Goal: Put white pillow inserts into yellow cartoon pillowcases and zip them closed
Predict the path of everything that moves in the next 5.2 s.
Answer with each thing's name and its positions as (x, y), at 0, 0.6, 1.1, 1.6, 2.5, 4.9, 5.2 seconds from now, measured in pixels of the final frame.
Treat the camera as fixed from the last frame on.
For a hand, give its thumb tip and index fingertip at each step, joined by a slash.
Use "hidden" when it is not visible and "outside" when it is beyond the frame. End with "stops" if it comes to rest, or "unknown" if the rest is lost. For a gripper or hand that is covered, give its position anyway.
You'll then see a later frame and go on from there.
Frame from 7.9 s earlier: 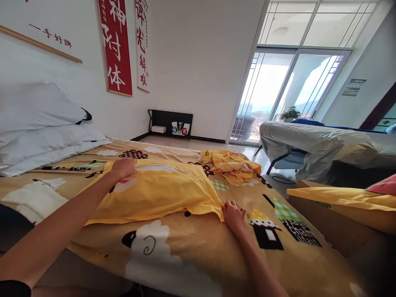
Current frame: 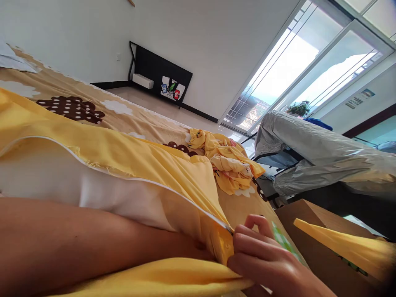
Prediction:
yellow cartoon pillowcase with white pillow insert: (105, 198) (113, 213) (62, 234) (63, 226) (94, 241) (125, 235) (126, 229)
right hand: (226, 262)/(238, 284) (218, 213)/(228, 221) (210, 210)/(210, 186) (207, 289)/(194, 257) (199, 215)/(205, 196) (229, 215)/(234, 225) (235, 213)/(235, 219)

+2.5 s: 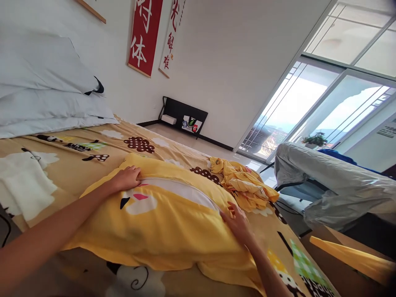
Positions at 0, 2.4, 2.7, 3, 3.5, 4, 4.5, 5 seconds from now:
yellow cartoon pillowcase with white pillow insert: (170, 216) (187, 214) (184, 214) (187, 216) (184, 206) (185, 205) stops
left hand: (139, 182)/(138, 179) (152, 175)/(143, 175) unknown
right hand: (226, 212)/(229, 203) (247, 216)/(251, 222) (250, 214)/(252, 219) (246, 218)/(244, 219) (244, 222)/(245, 222) (248, 222)/(245, 222) (252, 222)/(248, 223) (252, 231)/(247, 223)

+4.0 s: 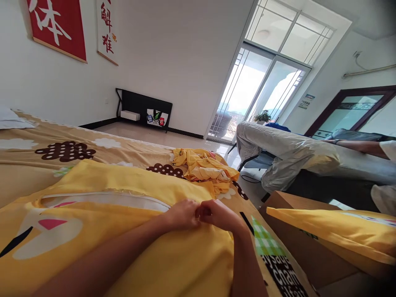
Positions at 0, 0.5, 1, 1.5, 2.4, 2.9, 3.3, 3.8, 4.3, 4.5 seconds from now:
yellow cartoon pillowcase with white pillow insert: (118, 227) (121, 227) (120, 226) (118, 227) (120, 229) (122, 230) (126, 240) (113, 242) stops
left hand: (198, 224)/(198, 221) (196, 226)/(199, 228) (193, 220)/(201, 226) (194, 222)/(199, 222) (198, 220)/(199, 220) (199, 221)/(201, 216) (174, 202)/(173, 206) (151, 195)/(146, 203) (140, 194)/(136, 202) (115, 191)/(109, 200)
right hand: (204, 220)/(201, 220) (208, 218)/(205, 220) (208, 229)/(204, 221) (205, 228)/(201, 225) (205, 223)/(203, 221) (204, 222)/(208, 220) (205, 222)/(213, 218) (184, 205)/(182, 200) (164, 208)/(158, 210) (164, 207)/(158, 209)

